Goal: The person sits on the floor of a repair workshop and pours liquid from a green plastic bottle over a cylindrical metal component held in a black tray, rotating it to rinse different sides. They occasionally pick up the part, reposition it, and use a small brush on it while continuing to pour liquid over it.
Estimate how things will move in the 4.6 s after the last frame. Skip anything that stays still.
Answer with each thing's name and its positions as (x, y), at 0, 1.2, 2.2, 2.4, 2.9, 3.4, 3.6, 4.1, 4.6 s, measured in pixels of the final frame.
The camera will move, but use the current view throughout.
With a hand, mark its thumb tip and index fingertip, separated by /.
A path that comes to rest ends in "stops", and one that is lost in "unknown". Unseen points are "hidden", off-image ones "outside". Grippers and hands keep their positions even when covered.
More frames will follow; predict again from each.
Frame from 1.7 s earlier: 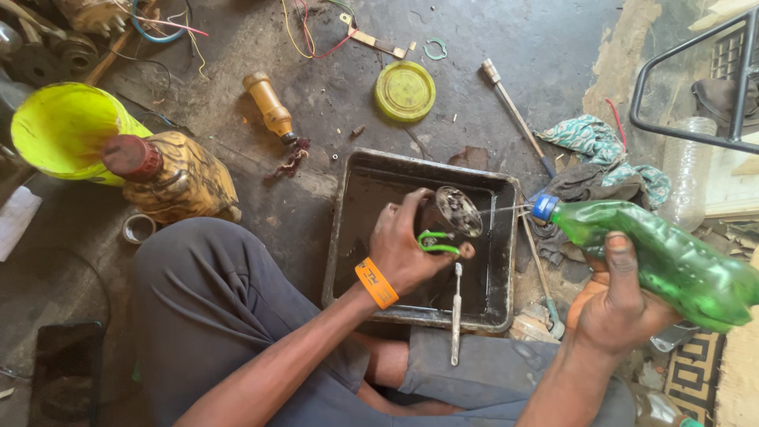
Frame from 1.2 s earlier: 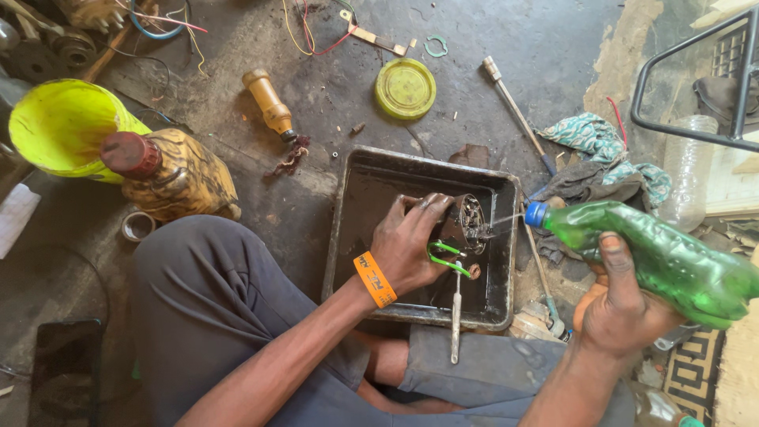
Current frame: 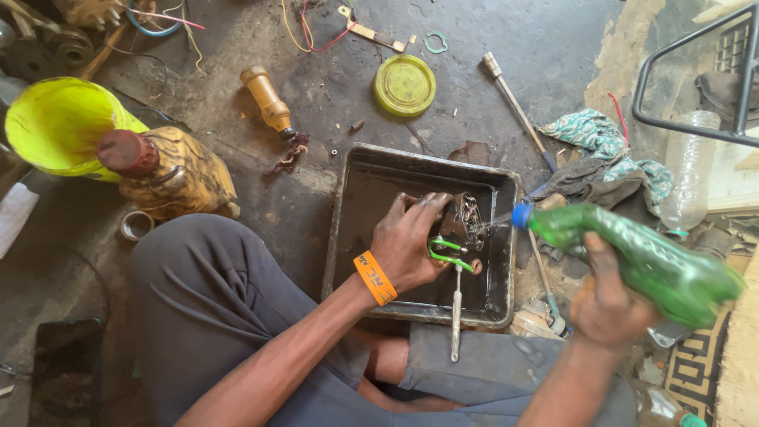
green plastic bottle with blue cap: (631, 254) (597, 230) (577, 213) (579, 211) (549, 203) (546, 199) (539, 196) (580, 194) (576, 218)
cylindrical metal component with green wires: (451, 223) (453, 236) (416, 191) (414, 182) (406, 184) (406, 193) (400, 185) (392, 203) (418, 220)
left hand: (451, 252)/(444, 193) (450, 259)/(447, 201) (389, 216)/(441, 184) (383, 208)/(437, 167) (385, 213)/(426, 163) (384, 225)/(424, 171) (380, 216)/(417, 158) (387, 198)/(386, 203) (409, 202)/(417, 216)
right hand: (599, 242)/(626, 231) (571, 218)/(601, 216) (552, 200)/(572, 190) (556, 201)/(580, 189) (528, 195)/(544, 183) (530, 193)/(547, 182) (520, 192)/(534, 182) (563, 202)/(571, 182) (544, 210)/(579, 198)

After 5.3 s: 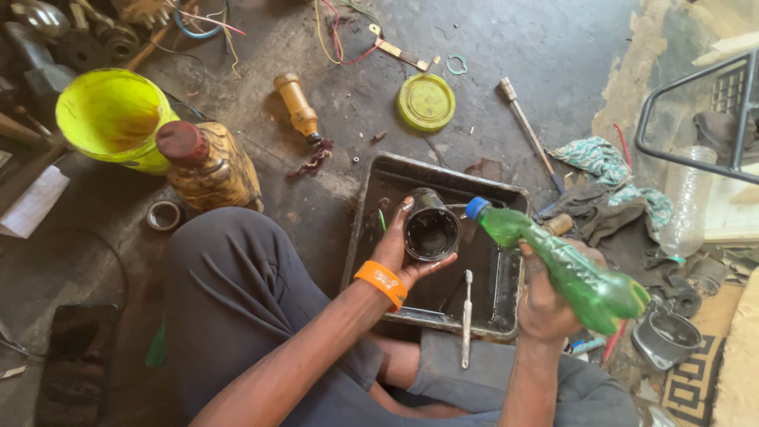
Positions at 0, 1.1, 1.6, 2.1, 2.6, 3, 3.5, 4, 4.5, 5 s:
green plastic bottle with blue cap: (561, 261) (527, 258) (543, 252) (532, 245) (529, 249) (529, 245) (582, 235) (628, 246) (609, 251) (601, 253)
cylindrical metal component with green wires: (429, 227) (418, 215) (416, 215) (421, 218) (430, 229) (432, 231) (438, 223) (450, 241) (459, 250) (458, 253)
left hand: (406, 200)/(431, 209) (400, 193)/(416, 207) (398, 192)/(412, 207) (398, 195)/(414, 208) (406, 202)/(421, 218) (407, 204)/(419, 217) (436, 215)/(435, 222) (458, 279)/(451, 229) (454, 298)/(455, 225) (452, 300)/(456, 228)
right hand: (524, 245)/(539, 249) (494, 248)/(505, 240) (509, 235)/(524, 234) (502, 237)/(524, 233) (497, 237)/(514, 233) (500, 233)/(519, 234) (550, 223)/(587, 216) (598, 239)/(646, 226) (581, 244)/(624, 233) (573, 246)/(613, 233)

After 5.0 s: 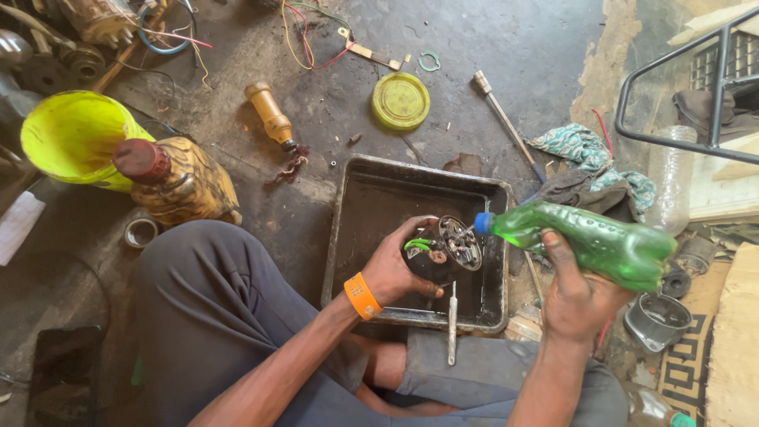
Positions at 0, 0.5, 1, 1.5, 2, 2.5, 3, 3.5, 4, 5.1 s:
green plastic bottle with blue cap: (581, 240) (578, 236) (576, 242) (575, 237) (549, 223) (546, 219) (536, 215) (557, 209) (566, 206) (577, 243)
cylindrical metal component with green wires: (444, 249) (439, 255) (435, 252) (424, 252) (405, 244) (393, 214) (384, 210) (389, 207) (384, 194) (427, 218)
left hand: (440, 297)/(440, 224) (434, 300)/(439, 229) (431, 296)/(431, 226) (416, 288)/(417, 221) (400, 263)/(411, 212) (370, 227)/(410, 185) (369, 251)/(399, 179) (380, 241)/(386, 179) (390, 221)/(370, 164) (446, 256)/(420, 185)
right hand: (553, 235)/(592, 219) (552, 232)/(591, 220) (547, 238)/(578, 223) (545, 229)/(569, 220) (525, 218)/(547, 207) (522, 213)/(540, 200) (515, 208)/(533, 196) (538, 205)/(562, 192) (553, 213)/(556, 199) (550, 237)/(611, 232)

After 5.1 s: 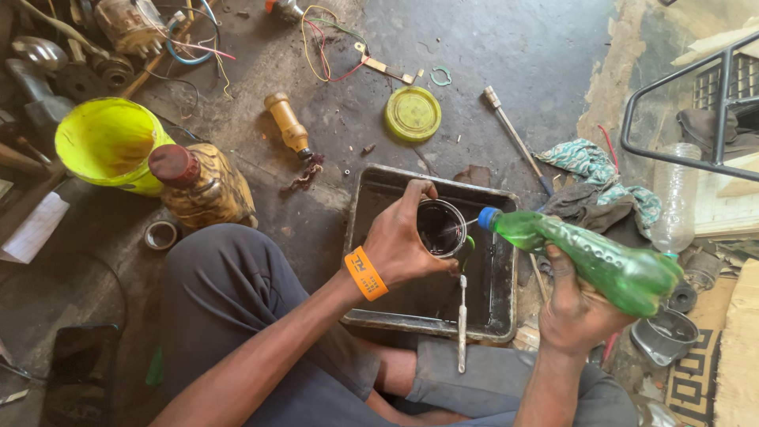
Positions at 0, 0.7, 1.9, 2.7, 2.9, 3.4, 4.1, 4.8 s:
green plastic bottle with blue cap: (586, 255) (535, 252) (537, 248) (527, 252) (525, 257) (536, 266) (564, 243) (592, 242)
left hand: (456, 265)/(431, 195) (463, 278)/(441, 199) (444, 253)/(447, 195) (450, 271)/(440, 194) (450, 271)/(441, 194) (449, 270)/(442, 194) (454, 269)/(433, 193) (421, 209)/(390, 209)
right hand: (560, 249)/(619, 244) (511, 243)/(541, 240) (514, 246)/(534, 240) (499, 239)/(524, 247) (502, 244)/(519, 245) (516, 249)/(526, 253) (536, 238)/(558, 223) (565, 238)/(611, 228)

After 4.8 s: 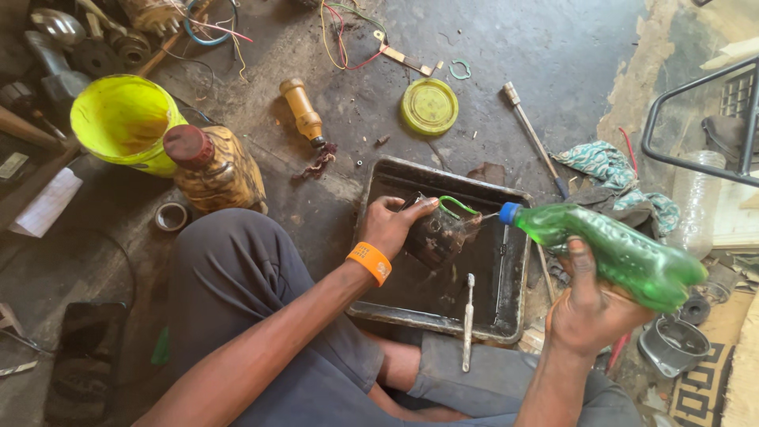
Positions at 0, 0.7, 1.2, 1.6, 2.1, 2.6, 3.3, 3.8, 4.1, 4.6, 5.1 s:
green plastic bottle with blue cap: (607, 248) (573, 244) (552, 231) (557, 234) (566, 240) (561, 234) (590, 223) (609, 266) (596, 267) (582, 278) (561, 279)
cylindrical metal component with green wires: (438, 234) (427, 226) (418, 226) (416, 227) (415, 226) (417, 233) (424, 222) (446, 243) stops
left hand: (432, 204)/(400, 203) (408, 189)/(416, 203) (402, 189)/(409, 198) (400, 189)/(407, 196) (396, 186)/(408, 199) (406, 197)/(410, 206) (442, 249)/(419, 184) (451, 273)/(459, 202) (459, 277)/(456, 201) (458, 276)/(469, 224) (460, 276)/(466, 211)
right hand: (579, 242)/(628, 234) (552, 241)/(584, 232) (538, 228)/(556, 218) (541, 231)/(559, 220) (546, 235)/(571, 225) (541, 230)/(568, 219) (584, 235)/(585, 217) (582, 259)/(610, 246) (567, 257)/(598, 247) (551, 269)/(573, 264) (532, 262)/(539, 249)

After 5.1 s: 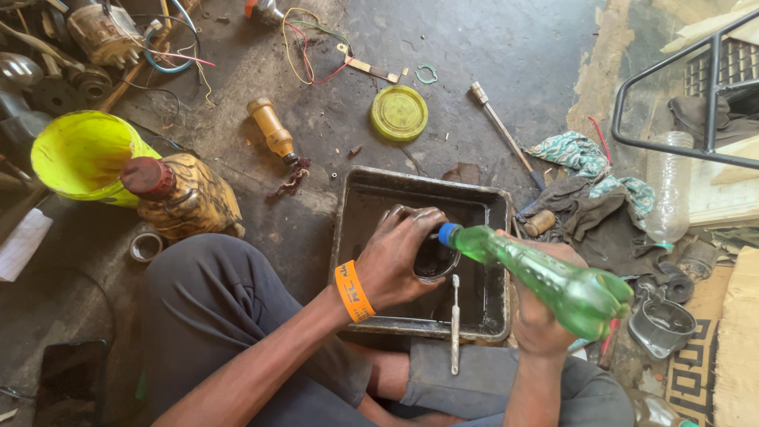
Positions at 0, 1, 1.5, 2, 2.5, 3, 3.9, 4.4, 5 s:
green plastic bottle with blue cap: (540, 272) (585, 233) (578, 245) (570, 258) (567, 251) (562, 243) (524, 235) (536, 201) (578, 227)
cylindrical metal component with green wires: (429, 251) (399, 232) (403, 231) (407, 232) (409, 233) (409, 234) (404, 232) (401, 212) (407, 214)
left hand: (444, 278)/(443, 213) (376, 192)/(389, 200) (376, 191)/(392, 203) (381, 193)/(402, 208) (382, 194)/(404, 212) (380, 194)/(400, 210) (374, 194)/(386, 194) (422, 217)/(384, 180) (394, 186)/(391, 192)
right hand: (510, 258)/(516, 244) (559, 236)/(591, 217) (550, 248)/(604, 226) (534, 250)/(570, 237) (537, 243)/(567, 234) (535, 234)/(567, 226) (506, 236)/(529, 223) (522, 213)/(536, 184) (556, 235)/(584, 220)

